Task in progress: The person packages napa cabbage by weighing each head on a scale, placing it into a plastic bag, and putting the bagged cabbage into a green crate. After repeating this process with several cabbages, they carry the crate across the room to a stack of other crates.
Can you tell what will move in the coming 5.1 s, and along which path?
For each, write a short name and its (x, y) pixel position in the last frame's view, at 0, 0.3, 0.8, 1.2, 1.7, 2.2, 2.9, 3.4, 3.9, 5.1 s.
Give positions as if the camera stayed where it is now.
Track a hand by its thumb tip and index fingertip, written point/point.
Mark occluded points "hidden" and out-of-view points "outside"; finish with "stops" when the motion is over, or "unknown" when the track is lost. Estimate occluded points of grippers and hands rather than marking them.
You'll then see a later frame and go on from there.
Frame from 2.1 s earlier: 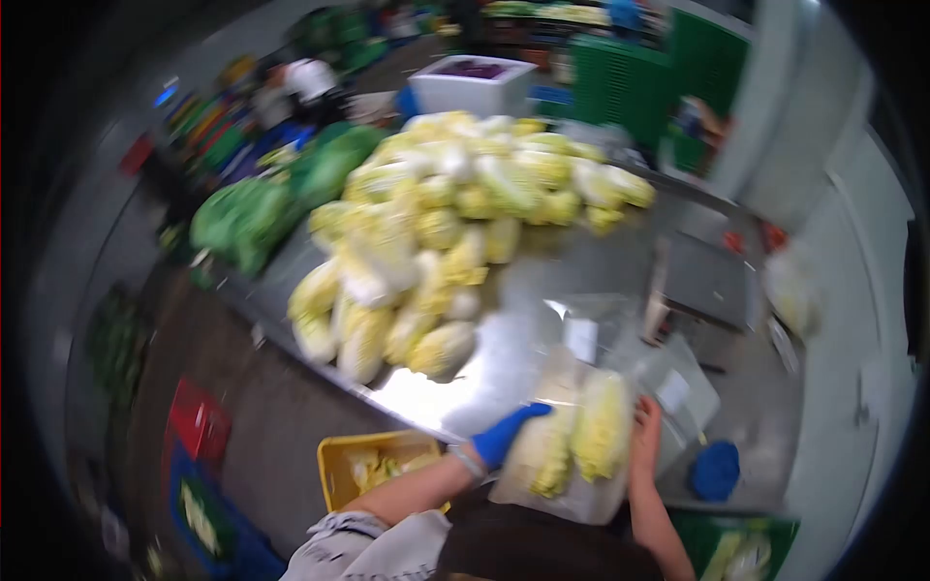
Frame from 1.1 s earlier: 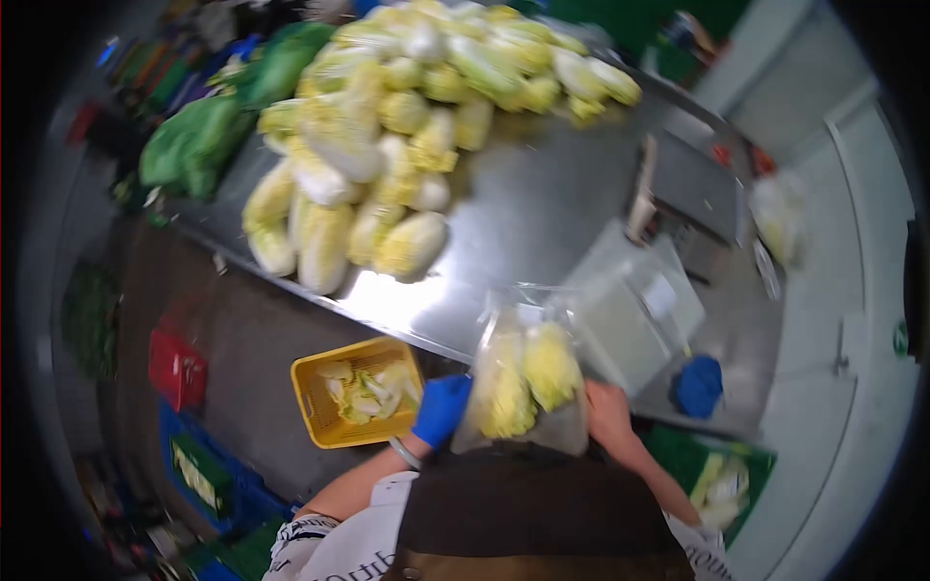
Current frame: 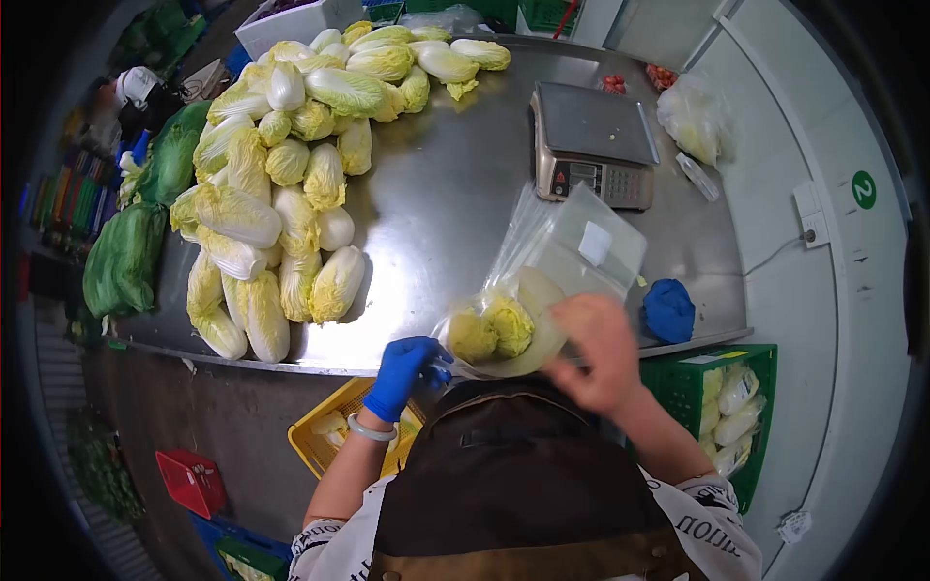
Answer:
clear bag of two napa cabbages: (488, 331) (477, 334) (468, 333) (489, 368) (490, 371) (489, 375) (487, 371) (490, 370) (490, 364) (505, 354)
translucent plastic sheet: (517, 327) (670, 160) (556, 272) (565, 263) stops
left hand: (432, 342)/(446, 360) (421, 344)/(435, 362) (389, 332)/(413, 341) (455, 453)/(456, 453) (453, 431)/(463, 433) (448, 430)/(458, 431) (449, 434)/(461, 434) (458, 449)/(469, 447) (433, 423)/(423, 395) (444, 344)/(440, 320)
right hand: (542, 347)/(545, 324) (788, 312)/(784, 296) (532, 302)/(529, 300) (562, 416)/(551, 400) (472, 462)/(471, 455) (469, 476)/(472, 466) (459, 461)/(465, 451) (462, 457)/(462, 449) (591, 435)/(583, 418) (512, 369)/(509, 336)

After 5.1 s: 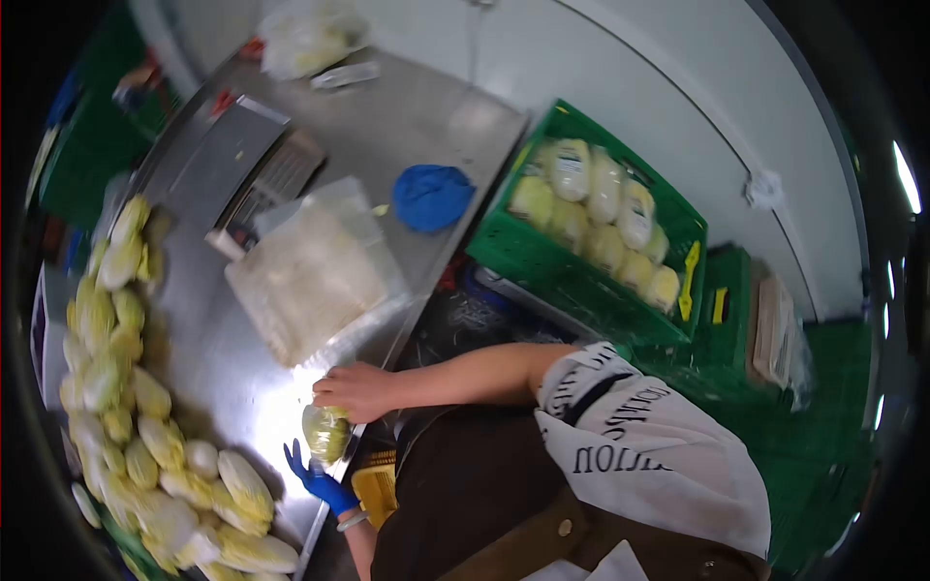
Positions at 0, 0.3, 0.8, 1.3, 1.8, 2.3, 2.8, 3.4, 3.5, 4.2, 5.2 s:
clear bag of two napa cabbages: (328, 426) (398, 333) (674, 234) (660, 233) stops
translucent plastic sheet: (310, 279) (310, 279) (310, 279) (310, 279) (297, 335) (276, 381) (278, 360) (280, 351) (280, 351) (280, 351) (305, 362)
small napa cabbage: (246, 484) (246, 484) (246, 484) (246, 484) (242, 480) (273, 443) stops
pale napa cabbage: (88, 429) (88, 429) (88, 429) (88, 429) (88, 429) (88, 429) (81, 421) (125, 290) (169, 199) (217, 200) (305, 335)
yellowish napa cabbage: hidden hidden hidden hidden (132, 496) (132, 496) (132, 496) (132, 496) (129, 491) (180, 381) (289, 364)
left hand: (310, 454)/(289, 443) (368, 386)/(341, 346) (622, 295)/(626, 275) (440, 319)/(448, 313) (259, 474)/(223, 485) (250, 455)/(223, 452) (90, 415)/(78, 439) (106, 414)/(92, 412) (121, 451)/(98, 447) (172, 403)/(176, 392) (276, 383)/(280, 375)
right hand: (353, 420)/(321, 405) (452, 269)/(432, 262) (701, 262)/(687, 255) (583, 222)/(589, 188) (346, 299)/(334, 285) (295, 386)/(266, 376) (268, 374)/(251, 373) (139, 280)/(107, 270) (187, 200)/(161, 183) (204, 205)/(213, 175) (296, 343)/(304, 302)

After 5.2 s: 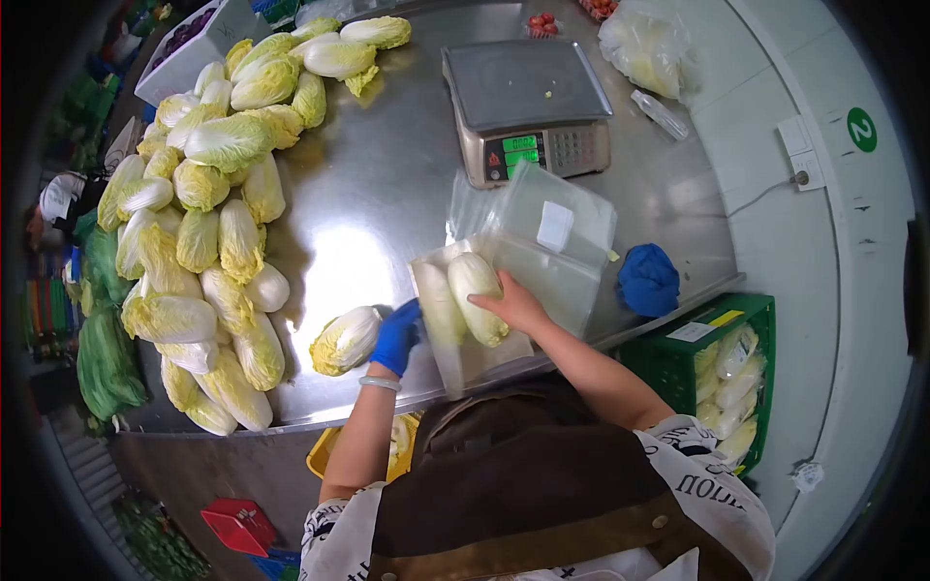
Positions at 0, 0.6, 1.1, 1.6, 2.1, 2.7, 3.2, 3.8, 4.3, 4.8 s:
translucent plastic sheet: (462, 322) (529, 332) (624, 398) (592, 396) (592, 391) (562, 331) (508, 372) (472, 383) (496, 372) (527, 204)
pale napa cabbage: (478, 298) (531, 292) (627, 370) (598, 378) (597, 373) (582, 312) (543, 347) (463, 362) (489, 363) (472, 371)
yellowish napa cabbage: (437, 302) (510, 319) hidden hidden hidden hidden (494, 345) (442, 375) (442, 392) (442, 406)
clear plastic bag with label: (549, 247) (549, 247) (548, 258) (543, 279) (551, 294) (566, 263) (509, 330) (463, 370) (472, 380) (454, 394)
left hand: (417, 311)/(421, 303) (508, 318)/(495, 306) (534, 310)/(541, 298) (552, 312)/(549, 309) (593, 323)/(595, 319) (575, 275)/(543, 236) (479, 348)/(492, 344) (426, 406)/(431, 399) (432, 406)/(450, 423) (427, 415)/(444, 436)
right hand: (472, 304)/(500, 271) (536, 332)/(543, 269) (646, 401)/(628, 361) (609, 383)/(597, 347) (612, 352)/(604, 335) (605, 304)/(607, 278) (568, 320)/(577, 310) (515, 382)/(521, 379) (475, 441)/(481, 424) (515, 355)/(500, 314)

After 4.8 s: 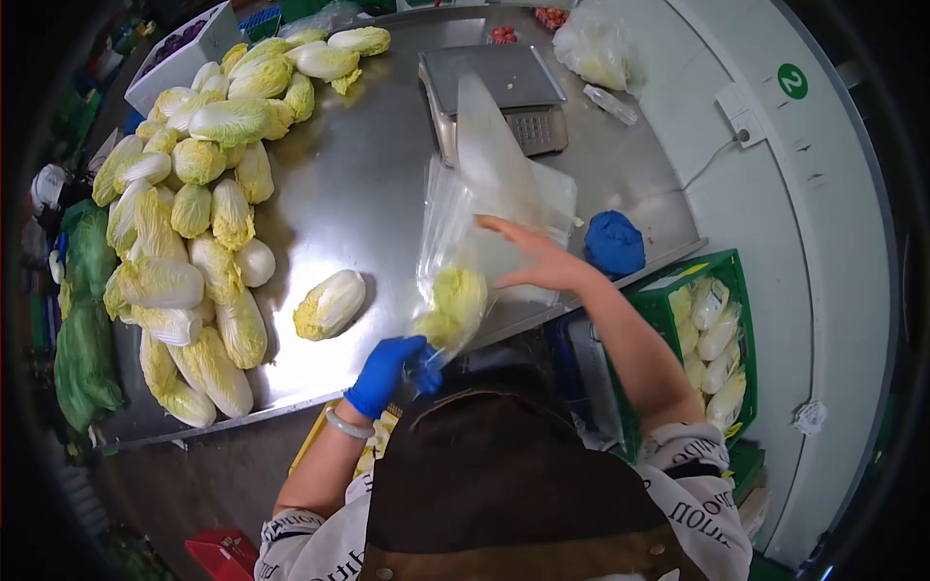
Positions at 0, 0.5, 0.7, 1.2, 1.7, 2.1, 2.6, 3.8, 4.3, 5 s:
translucent plastic sheet: (497, 163) (537, 253) (537, 253) (537, 253) (537, 253) (537, 253) (537, 253) (537, 253) (537, 253) hidden
pale napa cabbage: (459, 295) (472, 316) (480, 328) (481, 336) (468, 332) (473, 338) (471, 338) (718, 365) (386, 571) (386, 571)
yellowish napa cabbage: (433, 328) (427, 324) (436, 342) (437, 352) (421, 347) (430, 353) (422, 345) (720, 347) (429, 569) (429, 569)
clear plastic bag with label: (443, 320) (466, 346) (475, 360) (478, 368) (459, 361) (463, 363) (450, 346) (716, 350) (417, 566) (417, 566)
green crate of bagged cabbage: (685, 355) (685, 355) (685, 355) (685, 355) (685, 355) (685, 355) (685, 355) (685, 355) (685, 355) (695, 388)
left hand: (418, 338)/(436, 362) (443, 407)/(454, 408) (463, 423)/(474, 420) (468, 438)/(471, 423) (455, 436)/(455, 431) (447, 430)/(458, 408) (398, 363)/(414, 370) (702, 333)/(697, 319) (697, 285)/(702, 266) (732, 340)/(723, 340)
right hand: (499, 269)/(482, 231) (534, 364)/(524, 358) (526, 399)/(513, 394) (480, 449)/(479, 439) (599, 427)/(597, 424) (534, 381)/(516, 374) (503, 325)/(507, 344) (723, 368)/(734, 365) (733, 443)/(746, 446) (717, 455)/(714, 454)

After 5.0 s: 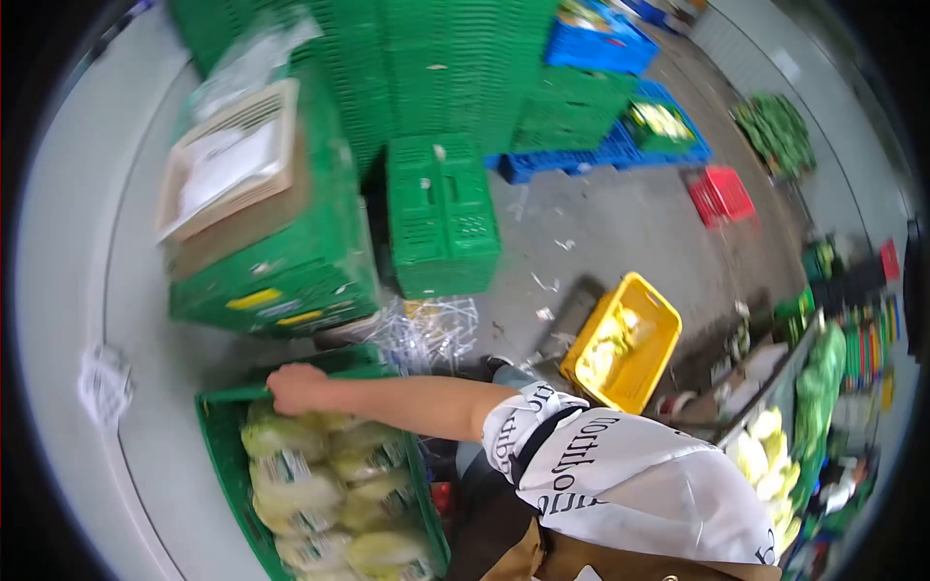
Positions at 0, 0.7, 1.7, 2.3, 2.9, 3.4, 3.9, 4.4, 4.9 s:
green crate of bagged cabbage: (327, 487) (554, 299) (705, 183) (718, 136) (692, 111) (670, 117) (664, 121) stops
left hand: (319, 574)/(321, 563) (441, 422)/(428, 412) (689, 100)/(683, 103) (691, 79)/(687, 80) (655, 70)/(656, 70) (641, 96)/(644, 97) (638, 104)/(639, 103) (638, 105)/(634, 105) (690, 151)/(689, 156)
right hand: (286, 404)/(285, 395) (664, 212)/(653, 208) (756, 252)/(759, 257) (765, 174)/(769, 179) (731, 120)/(732, 125) (700, 107)/(700, 111) (694, 111)/(694, 114) (692, 112)/(693, 115) (704, 124)/(704, 122)

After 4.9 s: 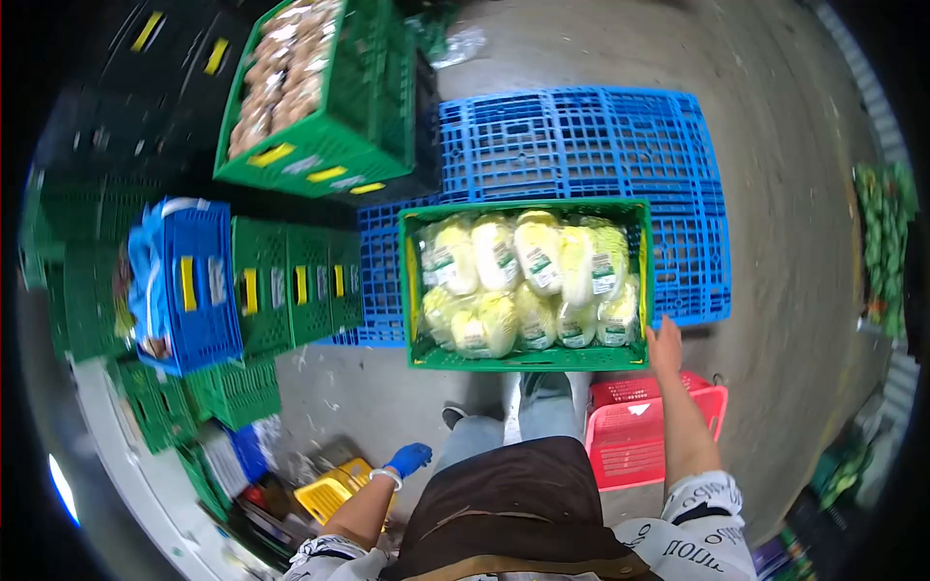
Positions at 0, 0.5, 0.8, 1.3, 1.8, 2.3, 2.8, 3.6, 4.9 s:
left hand: (429, 452)/(432, 451) (375, 491)/(378, 484) (359, 537)/(363, 536) (336, 521)/(340, 517) (292, 512)/(296, 510) (254, 531)/(254, 530) unknown
right hand: (648, 330)/(665, 315) (493, 467)/(498, 460) (355, 442)/(356, 435) (295, 420)/(299, 410) (203, 437)/(204, 435) (209, 472)/(209, 464) unknown

